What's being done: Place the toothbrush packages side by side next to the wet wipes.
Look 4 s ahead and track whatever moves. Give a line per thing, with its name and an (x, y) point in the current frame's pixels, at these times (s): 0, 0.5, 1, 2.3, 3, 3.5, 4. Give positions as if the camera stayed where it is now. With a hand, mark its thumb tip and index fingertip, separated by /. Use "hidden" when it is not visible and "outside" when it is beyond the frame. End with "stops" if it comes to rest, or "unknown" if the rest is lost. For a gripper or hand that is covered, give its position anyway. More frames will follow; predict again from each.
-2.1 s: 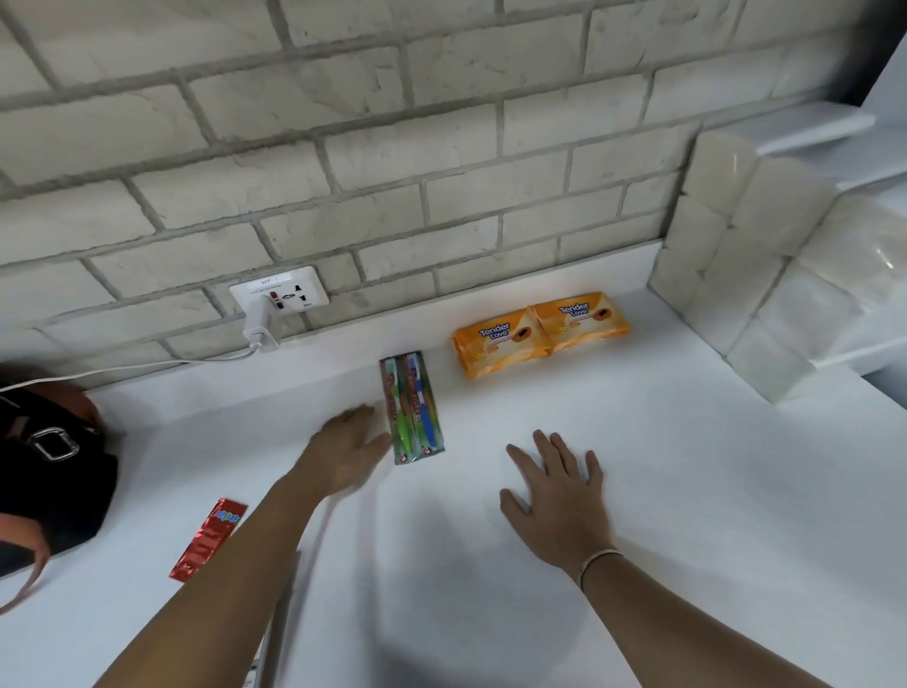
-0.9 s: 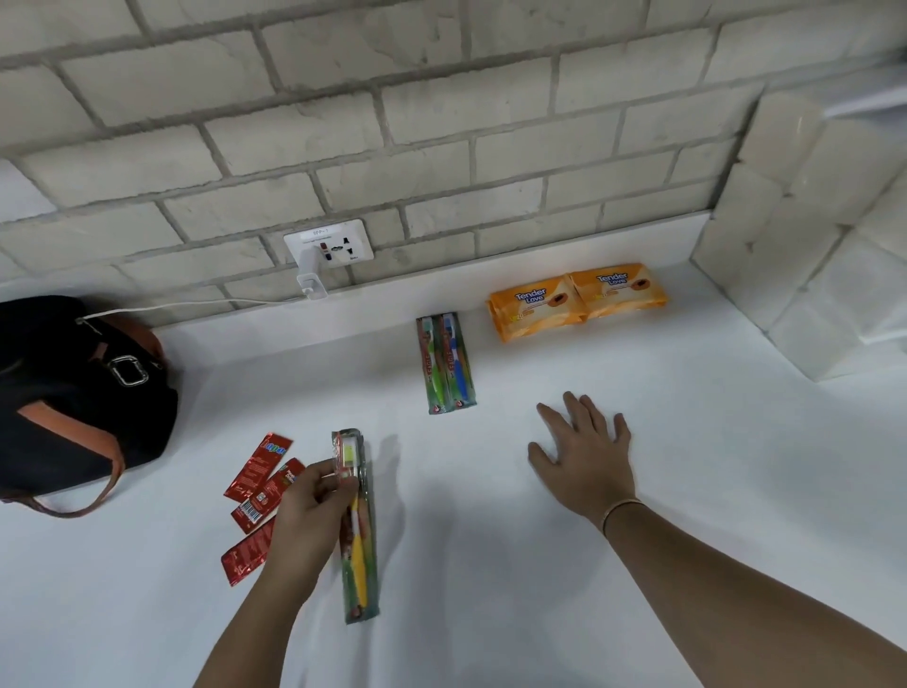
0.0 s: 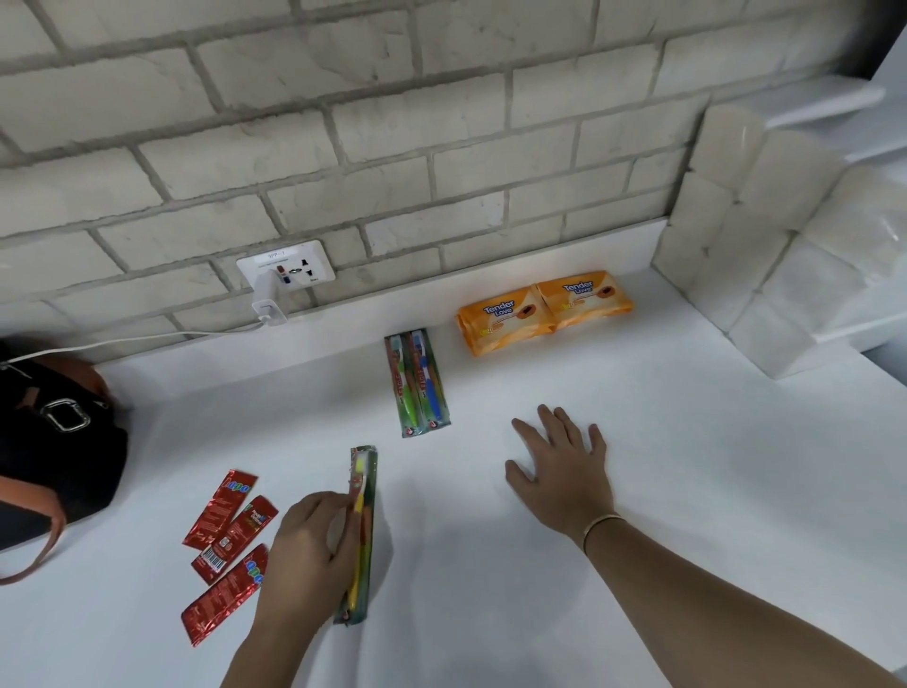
yellow toothbrush package: (360, 535) (364, 527) (374, 429) (377, 374) (378, 379) (381, 390) (381, 390)
small red toothpaste sachet: (225, 594) (225, 594) (225, 594) (225, 594) (225, 594) (225, 594) (243, 567)
left hand: (353, 512)/(353, 506) (358, 545)/(359, 528) (381, 456)/(370, 429) (449, 398)/(412, 365) (444, 394)/(407, 363) (357, 502)/(358, 485) (258, 556)/(220, 523)

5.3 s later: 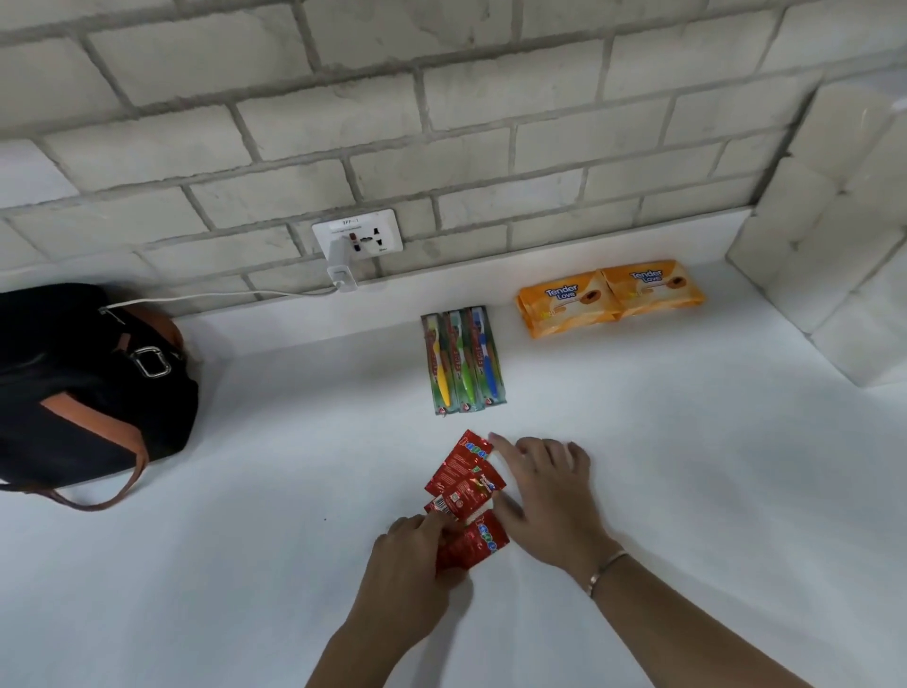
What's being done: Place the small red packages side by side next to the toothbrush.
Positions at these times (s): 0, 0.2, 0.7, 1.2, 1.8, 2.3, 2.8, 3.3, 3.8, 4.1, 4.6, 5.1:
small red toothpaste sachet: (466, 494) (463, 494) (461, 492) (469, 504) (465, 507) (348, 416) (334, 384) (328, 356) stops
small red toothpaste sachet: (471, 543) (465, 536) (383, 484) (380, 485) (380, 485) (380, 485) (380, 485) (380, 485) (384, 475) (381, 485) (388, 474) (363, 368)
left hand: (468, 562)/(459, 517) (450, 544)/(453, 532) (413, 521)/(390, 510) (437, 532)/(428, 506) (449, 504)/(445, 486) (349, 431)/(340, 418) (356, 408)/(354, 409) (353, 378)/(344, 379) (386, 469)/(372, 456) (392, 505)/(373, 500) (394, 511)/(384, 511) (379, 396)/(356, 383)
right hand: (498, 492)/(499, 444) (496, 492)/(490, 458) (494, 492)/(493, 463) (505, 499)/(508, 495) (504, 494)/(503, 478) (482, 500)/(476, 460) (457, 481)/(466, 450) (467, 478)/(459, 451) (456, 479)/(459, 442) (470, 482)/(467, 453) (446, 490)/(467, 454) (445, 491)/(468, 452)

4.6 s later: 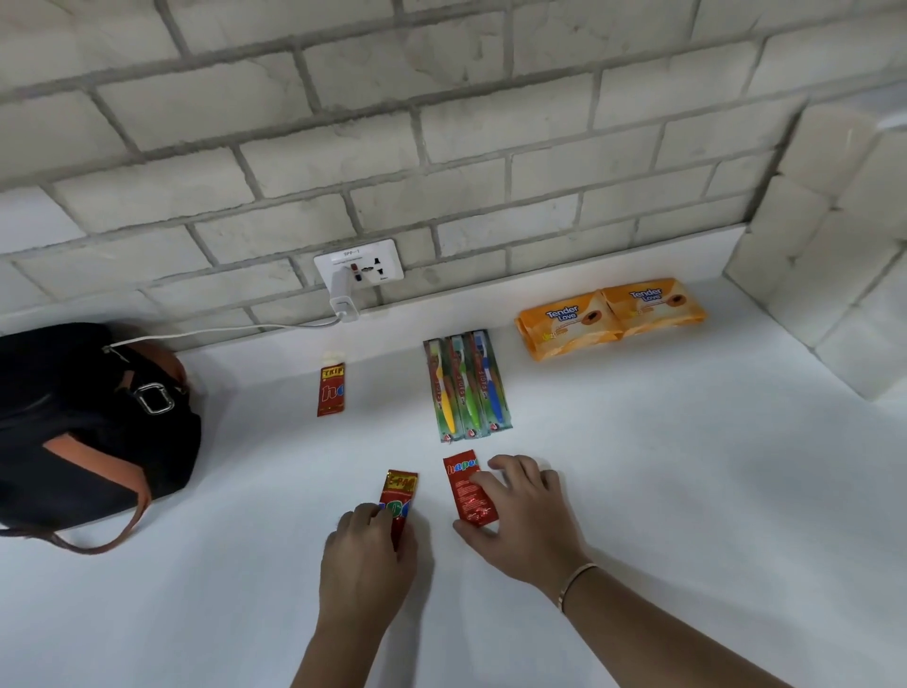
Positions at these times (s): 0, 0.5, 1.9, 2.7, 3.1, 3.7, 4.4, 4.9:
small red toothpaste sachet: (471, 488) (470, 487) (465, 496) (466, 513) (456, 504) (429, 490) (390, 392) (381, 380)
small red toothpaste sachet: (395, 506) (367, 397) (355, 383) stops
left hand: (402, 544)/(391, 544) (384, 424)/(361, 411) (433, 503)/(427, 480) (456, 527)/(467, 498) (436, 481)/(446, 487) (463, 535)/(446, 521) (399, 423)/(379, 409) (392, 408)/(371, 384)
right hand: (454, 521)/(475, 482) (454, 522)/(475, 480) (479, 516)/(483, 513) (467, 524)/(465, 509) (471, 509)/(473, 503) (474, 504)/(476, 486) stops

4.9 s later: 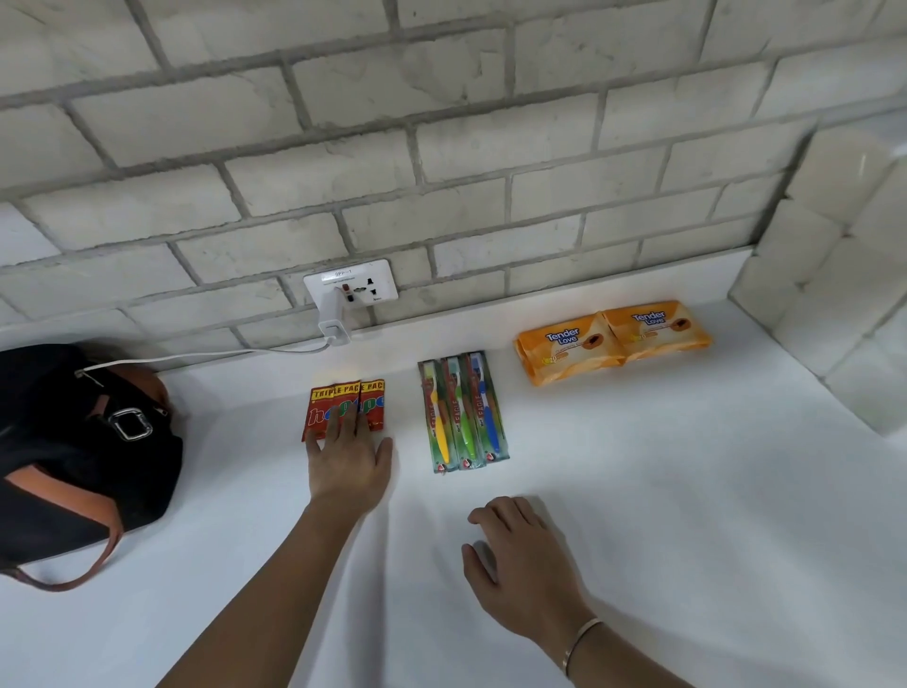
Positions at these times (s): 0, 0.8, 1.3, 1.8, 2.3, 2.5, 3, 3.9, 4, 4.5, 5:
left hand: (383, 436)/(362, 408) (372, 429)/(366, 412) (373, 422)/(363, 407) (377, 417)/(366, 394) (386, 416)/(375, 395) (403, 406)/(388, 381) (502, 426)/(490, 389) (506, 426)/(489, 385) (506, 426)/(489, 386) (516, 417)/(490, 384) (490, 560)/(482, 513)
right hand: (469, 550)/(470, 527) (466, 550)/(470, 527) (466, 553)/(472, 528) (466, 552)/(471, 529) (466, 550)/(471, 528) (465, 550)/(470, 527) (465, 549)/(471, 527) (463, 548)/(470, 525) (464, 548)/(470, 527) (476, 556)/(475, 522) (552, 602)/(543, 559)

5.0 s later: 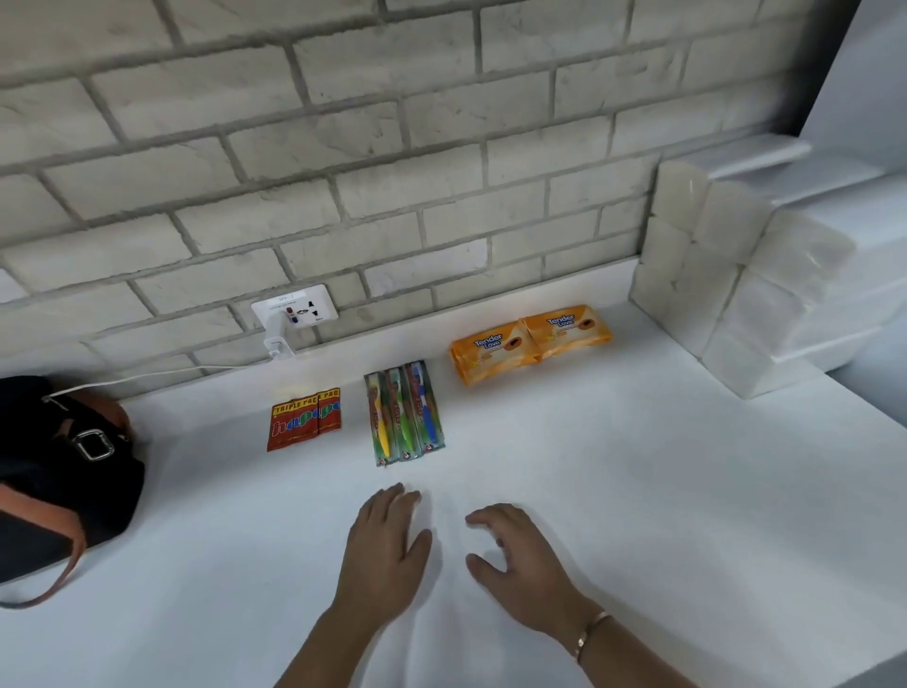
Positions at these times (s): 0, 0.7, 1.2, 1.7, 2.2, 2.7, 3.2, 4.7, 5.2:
left hand: (423, 533)/(417, 496) (503, 506)/(487, 495) (480, 359)/(446, 383) (496, 361)/(483, 372) (459, 383)/(444, 376) (437, 410)/(418, 379) (446, 408)/(425, 382) (339, 412)/(320, 398) (347, 425)/(326, 423)
right hand: (470, 556)/(465, 524) (686, 535)/(681, 505) (697, 529)/(697, 496) (699, 525)/(696, 491) (700, 522)/(701, 490) (701, 520)/(700, 490) (700, 519)/(700, 489) (616, 509)/(626, 477) (613, 507)/(624, 467)

